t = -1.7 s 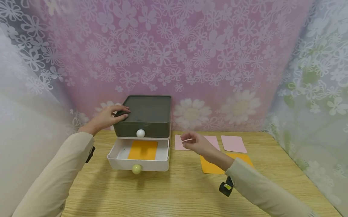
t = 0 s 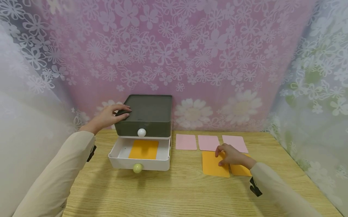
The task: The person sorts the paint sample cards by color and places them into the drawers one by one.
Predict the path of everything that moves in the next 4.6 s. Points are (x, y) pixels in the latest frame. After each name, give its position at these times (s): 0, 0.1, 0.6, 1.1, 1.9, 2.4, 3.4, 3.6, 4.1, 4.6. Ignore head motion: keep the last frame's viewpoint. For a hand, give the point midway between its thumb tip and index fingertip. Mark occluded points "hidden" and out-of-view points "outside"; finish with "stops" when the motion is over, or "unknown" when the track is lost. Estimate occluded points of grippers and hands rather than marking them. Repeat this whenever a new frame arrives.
orange paint sample card: (215, 164) (216, 165) (213, 161) (190, 150) (147, 152) (144, 149) stops
right hand: (220, 160) (221, 161) (222, 155) (205, 147) (160, 150) (153, 148) (154, 151) (158, 147) (199, 145) (236, 151)

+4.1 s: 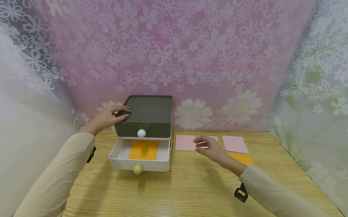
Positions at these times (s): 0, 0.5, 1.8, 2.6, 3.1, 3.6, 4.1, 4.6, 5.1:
orange paint sample card: (243, 160) (243, 160) (244, 169) (230, 160) (196, 146) (162, 154) (142, 150) stops
right hand: (199, 145) (236, 151) (246, 164) (242, 157) (212, 148) (177, 154) (154, 150) (149, 151) (151, 152)

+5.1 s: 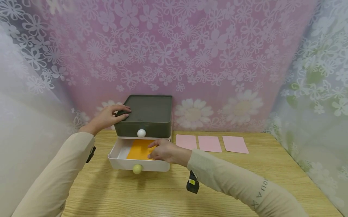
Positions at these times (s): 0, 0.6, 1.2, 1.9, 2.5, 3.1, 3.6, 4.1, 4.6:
white drawer with green knob: (140, 156) (140, 156) (140, 156) (140, 154) (145, 143) stops
olive green drawer with dark knob: hidden hidden hidden hidden (143, 156) (143, 156) (145, 156) (143, 166) (142, 168)
right hand: (151, 152) (148, 151) (141, 173) (141, 165) (145, 148) (146, 164) (147, 160) (143, 178) (143, 183)

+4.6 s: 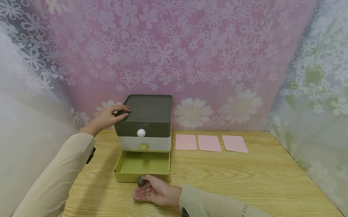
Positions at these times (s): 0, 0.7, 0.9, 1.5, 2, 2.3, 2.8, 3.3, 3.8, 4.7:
pink paint sample card: (186, 142) (186, 142) (186, 142) (186, 142) (186, 142) (185, 142) (186, 142) (188, 143) (191, 146) (174, 164)
right hand: (143, 183) (170, 154) (184, 144) (192, 141) (190, 140) (191, 140) (194, 138) (197, 144) (200, 145) (187, 163)

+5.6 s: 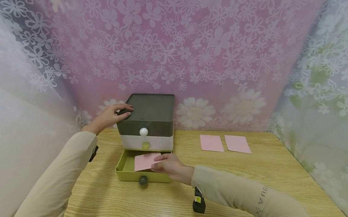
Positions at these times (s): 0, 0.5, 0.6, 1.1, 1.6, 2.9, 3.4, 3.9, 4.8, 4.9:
right hand: (156, 163) (154, 162) (154, 162) (153, 166) (157, 163) (214, 140) (213, 140) (213, 141) (221, 146) (222, 146)

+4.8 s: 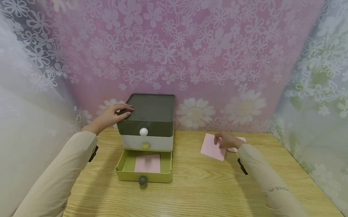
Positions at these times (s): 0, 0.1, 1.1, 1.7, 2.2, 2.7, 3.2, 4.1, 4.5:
pink paint sample card: (214, 147) (214, 148) (197, 158) (162, 170) (148, 162) stops
right hand: (221, 146) (222, 146) (209, 154) (177, 168) (159, 163) (157, 164) (157, 166) (182, 149) (213, 142)

